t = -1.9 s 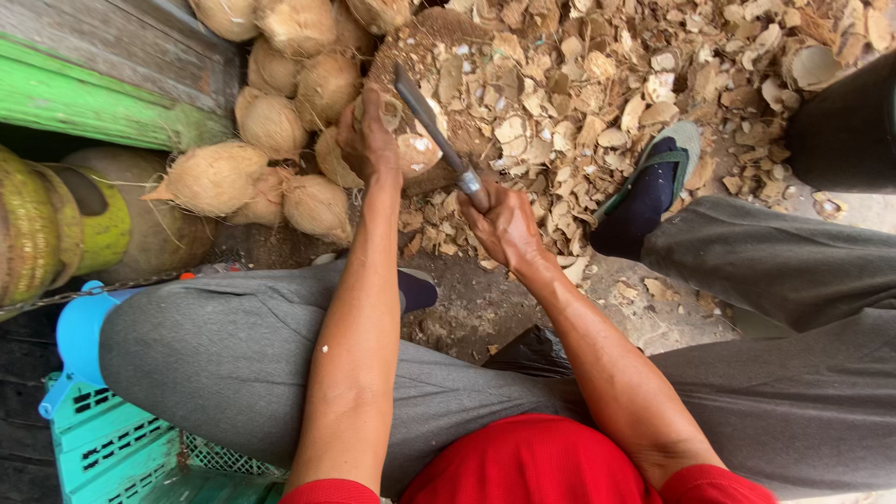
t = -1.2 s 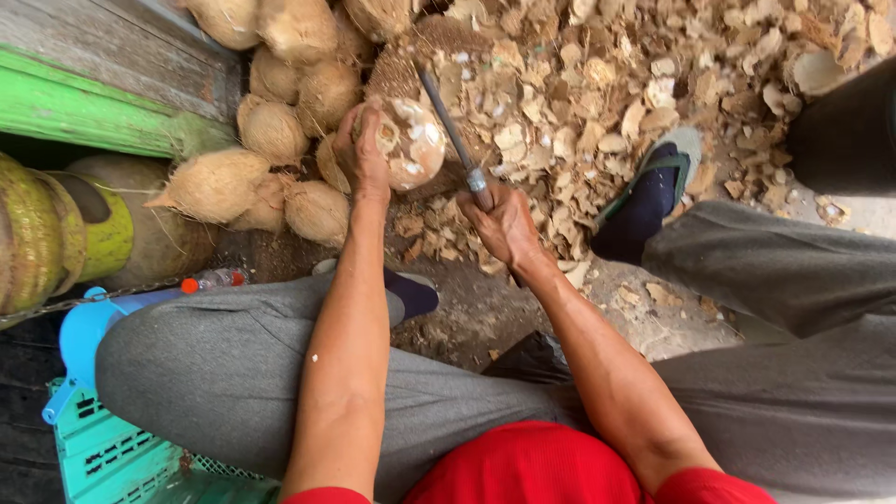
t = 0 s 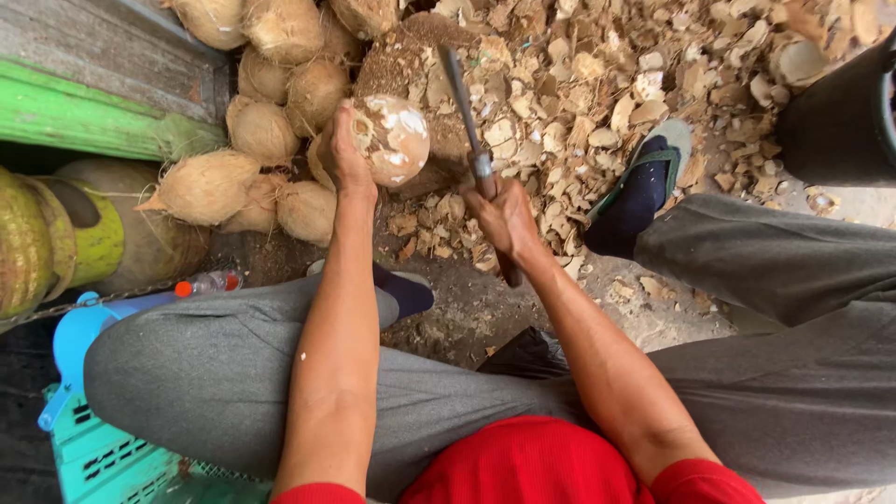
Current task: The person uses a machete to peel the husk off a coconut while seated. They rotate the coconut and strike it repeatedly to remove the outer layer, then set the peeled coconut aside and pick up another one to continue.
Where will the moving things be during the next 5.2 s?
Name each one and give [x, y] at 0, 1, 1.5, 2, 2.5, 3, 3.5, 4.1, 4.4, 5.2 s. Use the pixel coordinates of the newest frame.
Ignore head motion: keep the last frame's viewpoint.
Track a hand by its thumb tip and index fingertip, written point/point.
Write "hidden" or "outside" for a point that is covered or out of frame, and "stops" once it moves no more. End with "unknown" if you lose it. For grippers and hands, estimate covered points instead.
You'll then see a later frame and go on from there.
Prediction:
partly peeled coconut: [386, 140] [380, 146] [387, 143] [389, 145] [393, 138] [392, 145] [384, 130] [380, 141] [386, 149] [381, 167]
machete with wooden handle: [479, 157] [451, 175] [454, 169] [469, 155] [464, 162] [458, 174] [475, 146] [469, 169] [455, 177] [473, 179]
left hand: [343, 108]/[349, 104] [345, 99]/[354, 105] [357, 102]/[356, 114] [353, 90]/[361, 108] [365, 97]/[362, 106] [360, 90]/[355, 105] [343, 102]/[342, 113] [339, 101]/[356, 110] [353, 107]/[356, 117] [351, 132]/[351, 132]
right hand: [471, 198]/[478, 216] [468, 203]/[473, 217] [452, 201]/[471, 219] [466, 188]/[484, 210] [462, 200]/[473, 213] [457, 194]/[467, 207] [463, 188]/[465, 202] [454, 199]/[471, 216] [452, 204]/[461, 215] [457, 206]/[465, 209]

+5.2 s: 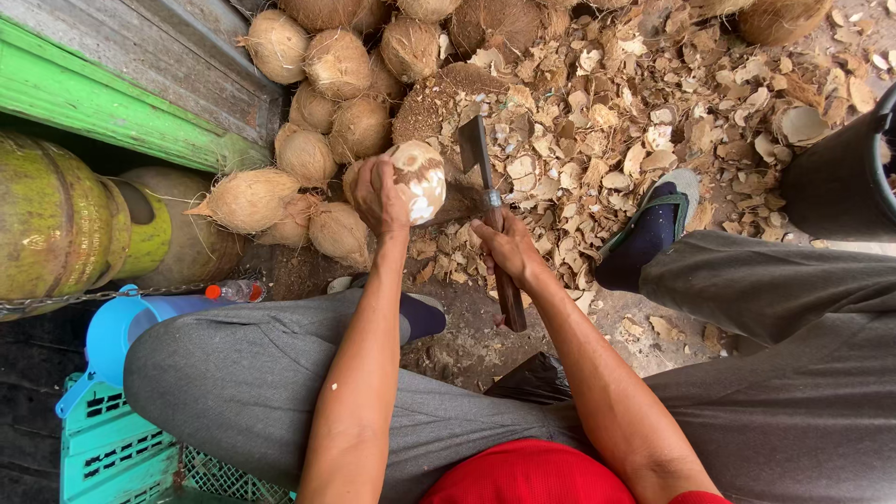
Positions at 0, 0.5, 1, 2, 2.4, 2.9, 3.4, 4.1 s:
partly peeled coconut: [407, 183] [416, 170] [406, 155] [428, 163] [428, 167] [428, 159] [422, 162] [429, 157]
machete with wooden handle: [491, 199] [491, 190] [500, 184] [488, 184] [491, 192] [496, 166] [496, 169] [500, 161]
left hand: [384, 150]/[383, 151] [394, 147]/[383, 144] [413, 134]/[376, 127] [415, 117]/[385, 119] [420, 129]/[389, 124] [410, 129]/[388, 125] [420, 137]/[391, 126] [435, 135]/[405, 116]
right hand: [475, 222]/[482, 227] [475, 219]/[481, 219] [480, 213]/[487, 225] [479, 206]/[492, 224] [482, 210]/[489, 221] [481, 196]/[497, 216] [485, 200]/[501, 222] [484, 195]/[494, 215]

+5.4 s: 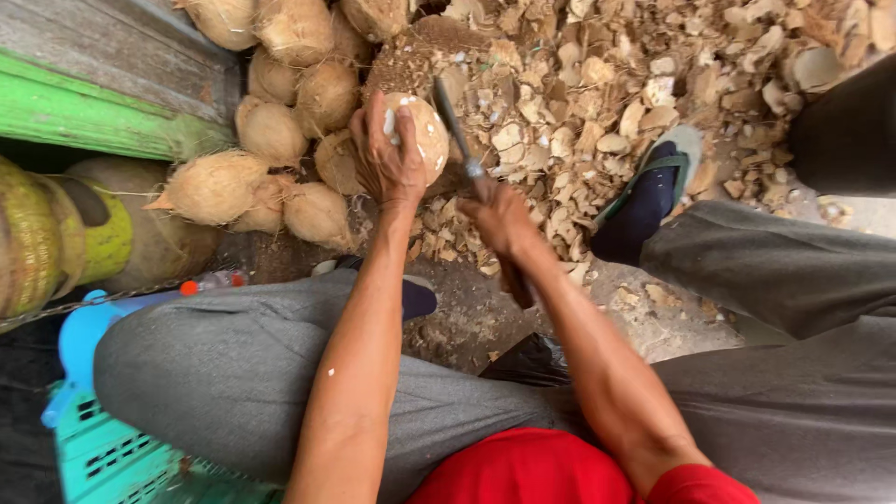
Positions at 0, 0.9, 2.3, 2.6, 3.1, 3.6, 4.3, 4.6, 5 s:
partly peeled coconut: [406, 140] [413, 140] [412, 136] [408, 138] [414, 140] [416, 143] [411, 154] [409, 133] [422, 127]
machete with wooden handle: [473, 168] [498, 163] [494, 162] [484, 172] [483, 179] [483, 173] [505, 183] [515, 154] [495, 165]
left hand: [407, 115]/[380, 96] [454, 142]/[392, 75] [405, 105]/[373, 90] [403, 94]/[363, 101] [395, 92]/[361, 118] [408, 99]/[370, 107] [419, 121]/[388, 114] [424, 113]/[379, 84] [433, 86]/[399, 80]
right hand: [468, 212]/[479, 221] [479, 198]/[488, 211] [474, 197]/[492, 217] [467, 204]/[488, 224] [465, 202]/[480, 218] [474, 201]/[490, 216] [488, 223]/[506, 229] [492, 191]/[515, 211] [477, 195]/[497, 216]

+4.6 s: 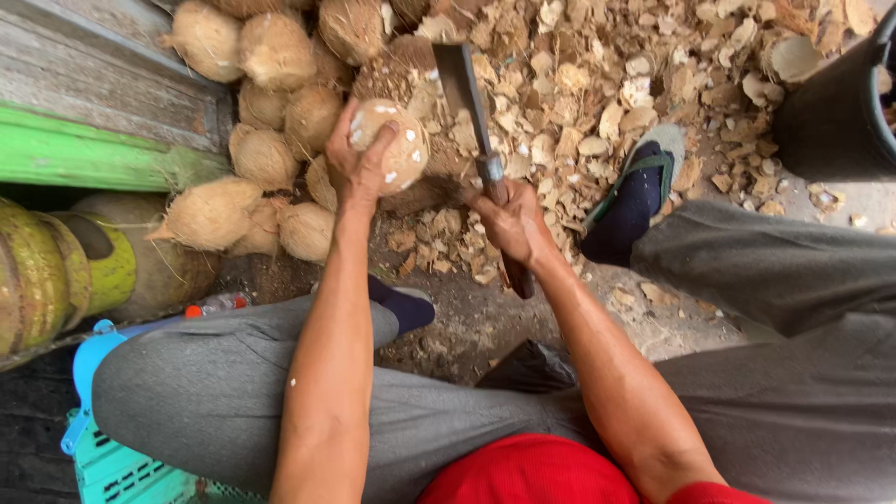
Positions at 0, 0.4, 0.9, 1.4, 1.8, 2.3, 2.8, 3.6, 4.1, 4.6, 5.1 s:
partly peeled coconut: [386, 146] [399, 140] [400, 132] [382, 148] [386, 154] [390, 151] [383, 151] [395, 160] [391, 156] [394, 160] [389, 150]
machete with wooden handle: [489, 160] [472, 171] [470, 164] [469, 191] [475, 162] [458, 175] [460, 188] [478, 160] [450, 178] [467, 191] [452, 176]
left hand: [398, 126]/[356, 101] [405, 100]/[375, 96] [401, 107]/[372, 95] [400, 142]/[366, 104] [371, 112]/[372, 122] [384, 115]/[373, 123] [399, 136]/[361, 116] [378, 117]/[382, 123] [381, 108]/[375, 117] [382, 116]/[369, 124] [370, 104]/[373, 117]
right hand: [468, 196]/[493, 214] [456, 201]/[477, 220] [459, 207]/[469, 218] [455, 225]/[481, 241] [453, 198]/[472, 218] [442, 208]/[452, 223] [447, 222]/[469, 239] [460, 196]/[471, 217] [451, 207]/[459, 225] [452, 221]/[461, 236] [452, 202]/[460, 223]

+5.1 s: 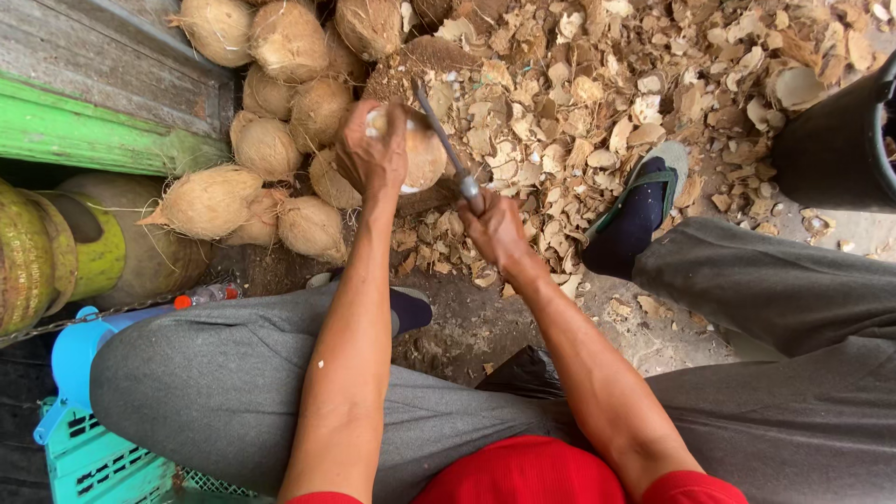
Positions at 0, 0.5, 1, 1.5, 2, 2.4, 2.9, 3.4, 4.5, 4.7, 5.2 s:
partly peeled coconut: [403, 148] [408, 143] [412, 166] [407, 133] [398, 152] [396, 165] [389, 159] [388, 164] stops
machete with wooden handle: [465, 178] [474, 167] [478, 205] [473, 170] [483, 179] [466, 182] [451, 182] [454, 187] [465, 174] [468, 173] [472, 189]
left hand: [389, 101]/[388, 114] [398, 99]/[388, 109] [411, 103]/[390, 114] [425, 104]/[398, 96] [408, 148]/[379, 109] [383, 135]/[371, 124] [380, 132]/[370, 126] [385, 136]/[374, 131] [377, 126]/[379, 125] [373, 122]/[375, 122] [377, 129]/[376, 128]
right hand: [463, 204]/[470, 225] [462, 194]/[473, 215] [458, 211]/[479, 231] [460, 207]/[472, 223] [460, 223]/[465, 230] [452, 209]/[476, 231] [449, 209]/[455, 231] [463, 225]/[466, 239] [461, 206]/[475, 228] [453, 200]/[472, 224] [467, 222]/[476, 237]

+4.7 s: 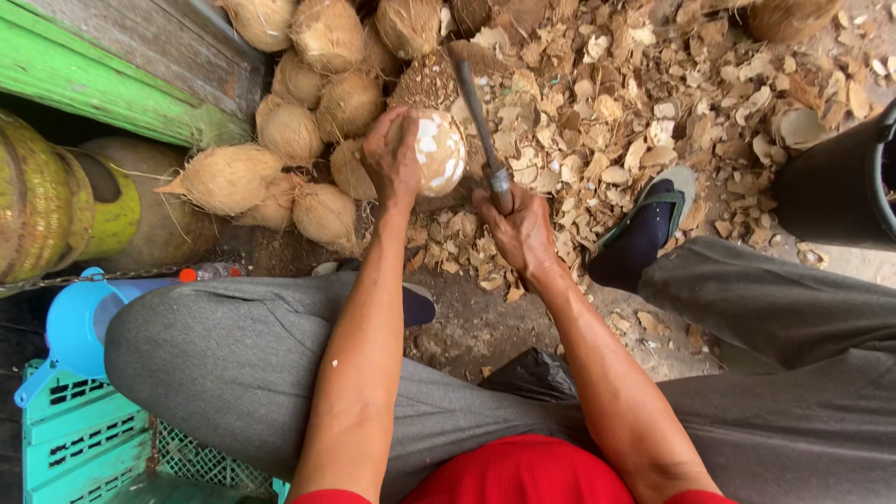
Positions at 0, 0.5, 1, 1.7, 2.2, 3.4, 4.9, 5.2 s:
machete with wooden handle: [496, 168] [494, 185] [486, 179] [476, 183] [505, 192] [510, 160] [492, 178] [501, 185]
left hand: [408, 108]/[408, 109] [410, 116]/[406, 116] [413, 109]/[419, 117] [416, 117]/[404, 129] [422, 101]/[413, 108] [430, 112]/[414, 115] [415, 109]/[411, 118] [424, 120]/[410, 120]
right hand: [478, 192]/[493, 218] [486, 217]/[493, 233] [478, 201]/[484, 221] [475, 204]/[479, 211] [484, 224]/[506, 242] [489, 185]/[497, 207] [494, 201]/[504, 225] [496, 209]/[516, 226]

